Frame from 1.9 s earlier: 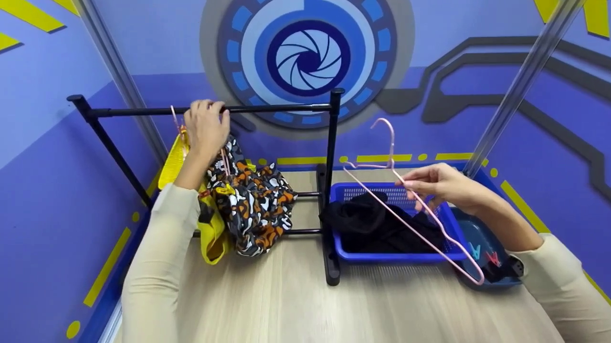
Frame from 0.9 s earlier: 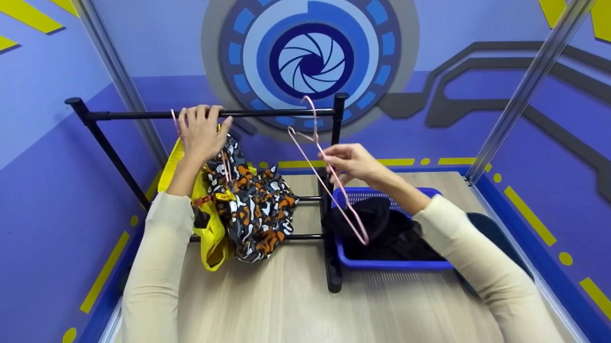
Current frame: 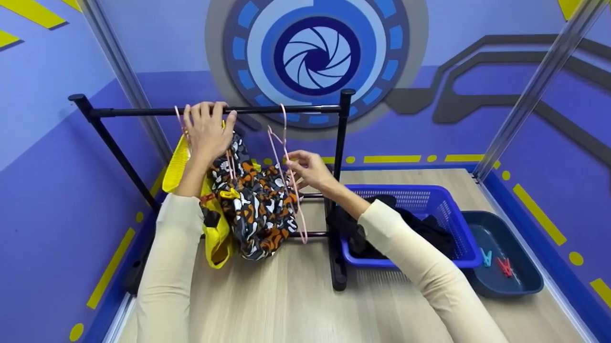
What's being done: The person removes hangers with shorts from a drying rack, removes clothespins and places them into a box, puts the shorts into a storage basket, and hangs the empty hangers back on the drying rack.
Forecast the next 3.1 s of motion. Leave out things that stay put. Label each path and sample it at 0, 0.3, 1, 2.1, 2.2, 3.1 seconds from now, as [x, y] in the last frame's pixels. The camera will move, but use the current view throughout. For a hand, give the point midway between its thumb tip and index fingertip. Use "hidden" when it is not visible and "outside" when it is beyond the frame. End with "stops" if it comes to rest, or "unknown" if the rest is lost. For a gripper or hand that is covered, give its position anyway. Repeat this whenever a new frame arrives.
black shorts: [406, 232] [406, 232] [406, 232] [394, 239] [394, 240] [412, 218]
left hand: [234, 113] [234, 112] [234, 112] [394, 218] [400, 223] [360, 208]
right hand: [289, 164] [285, 169] [342, 192] [412, 230] [413, 231] [461, 165]

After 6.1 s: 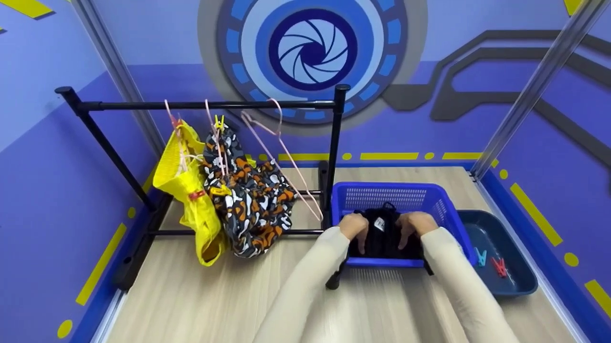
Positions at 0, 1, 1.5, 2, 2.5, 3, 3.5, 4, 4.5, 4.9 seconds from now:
pink wire hanger: [220, 152] [220, 152] [220, 152] [220, 152] [217, 147] [229, 150] [247, 148] [267, 149] [289, 163] [283, 171]
orange camouflage shorts: [252, 203] [252, 203] [252, 203] [252, 203] [252, 203] [255, 205] [263, 206] [283, 214] [294, 222] [303, 221]
black shorts: [382, 233] [378, 208] [379, 228] [379, 253] [376, 259] [392, 272] stops
yellow clothespin: [221, 191] [221, 191] [221, 191] [221, 191] [221, 191] [231, 190] [263, 191] [301, 192] [323, 208] [344, 196]
yellow clothespin: [220, 123] [220, 123] [220, 123] [220, 123] [220, 123] [225, 121] [229, 114] [232, 119] [257, 118] [220, 156]
right hand: [402, 239] [400, 237] [399, 238] [401, 241] [401, 241] [400, 242] [396, 231] [343, 180] [317, 212] [333, 207]

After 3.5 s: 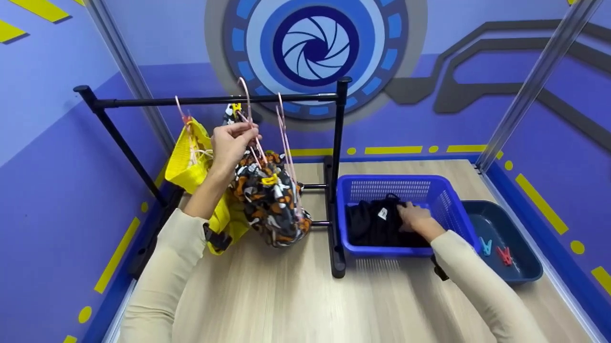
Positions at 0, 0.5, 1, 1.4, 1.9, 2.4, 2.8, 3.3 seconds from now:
pink wire hanger: [254, 141] [273, 141] [295, 153] [288, 161] [297, 141] [352, 105] [426, 74] [472, 57]
orange camouflage shorts: [270, 195] [289, 202] [299, 210] [308, 209] [319, 198] [355, 182] [419, 172] [458, 163]
yellow clothespin: [269, 180] [305, 179] [327, 194] [348, 183] [372, 158] [457, 97] [535, 48] [588, 23]
yellow clothespin: [236, 109] [239, 113] [263, 111] [229, 148] [237, 135] [271, 116] [341, 108] [384, 99]
left hand: [261, 131] [279, 129] [301, 137] [295, 147] [261, 136] [272, 139] [334, 140] [377, 122]
right hand: [401, 222] [347, 169] [322, 200] [337, 195] [359, 169] [436, 113] [510, 54] [563, 15]

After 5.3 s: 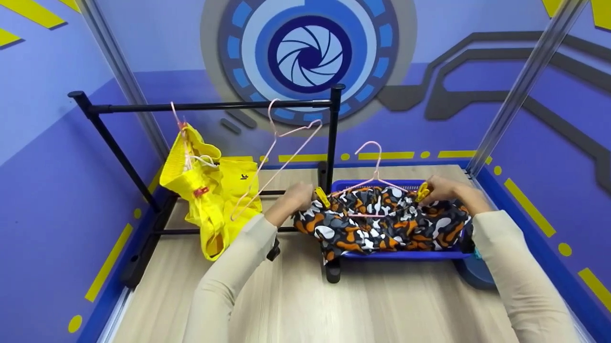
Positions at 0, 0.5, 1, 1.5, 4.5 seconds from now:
yellow clothespin: [422, 192] [416, 194] [414, 190] [414, 187] [485, 257]
left hand: [310, 206] [307, 214] [315, 218] [311, 222] [318, 204]
right hand: [422, 207] [417, 201] [413, 187] [414, 178] unknown

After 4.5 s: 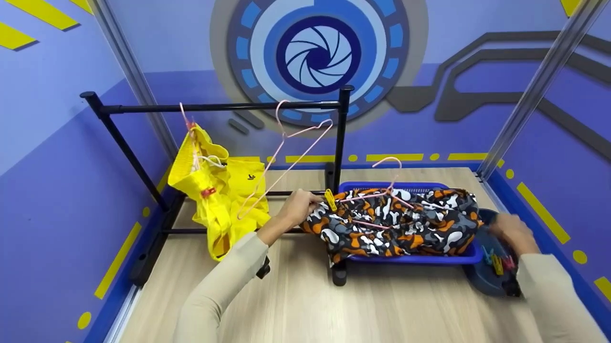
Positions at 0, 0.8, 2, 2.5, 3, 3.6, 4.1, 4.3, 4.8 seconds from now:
yellow clothespin: [330, 200] [330, 200] [332, 221] [333, 220] [334, 221] [331, 214] [331, 207] [330, 187] [381, 122]
left hand: [325, 206] [329, 207] [323, 231] stops

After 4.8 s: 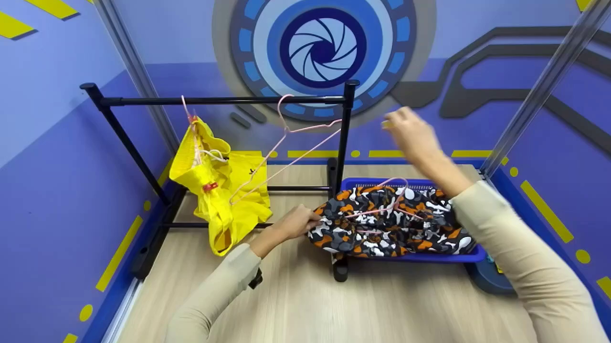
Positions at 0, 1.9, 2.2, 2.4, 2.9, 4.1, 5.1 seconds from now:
pink wire hanger: [391, 217] [391, 217] [391, 217] [391, 217] [383, 214] [376, 186] [376, 181]
yellow clothespin: [386, 118] [495, 260] [495, 260] [495, 260] [495, 260] [495, 260] hidden
left hand: [325, 228] [323, 229] [323, 229] [323, 227] [352, 217] [342, 199] [343, 197]
right hand: [388, 129] [493, 224] [449, 193] [419, 207] [400, 214] [458, 191] [409, 224]

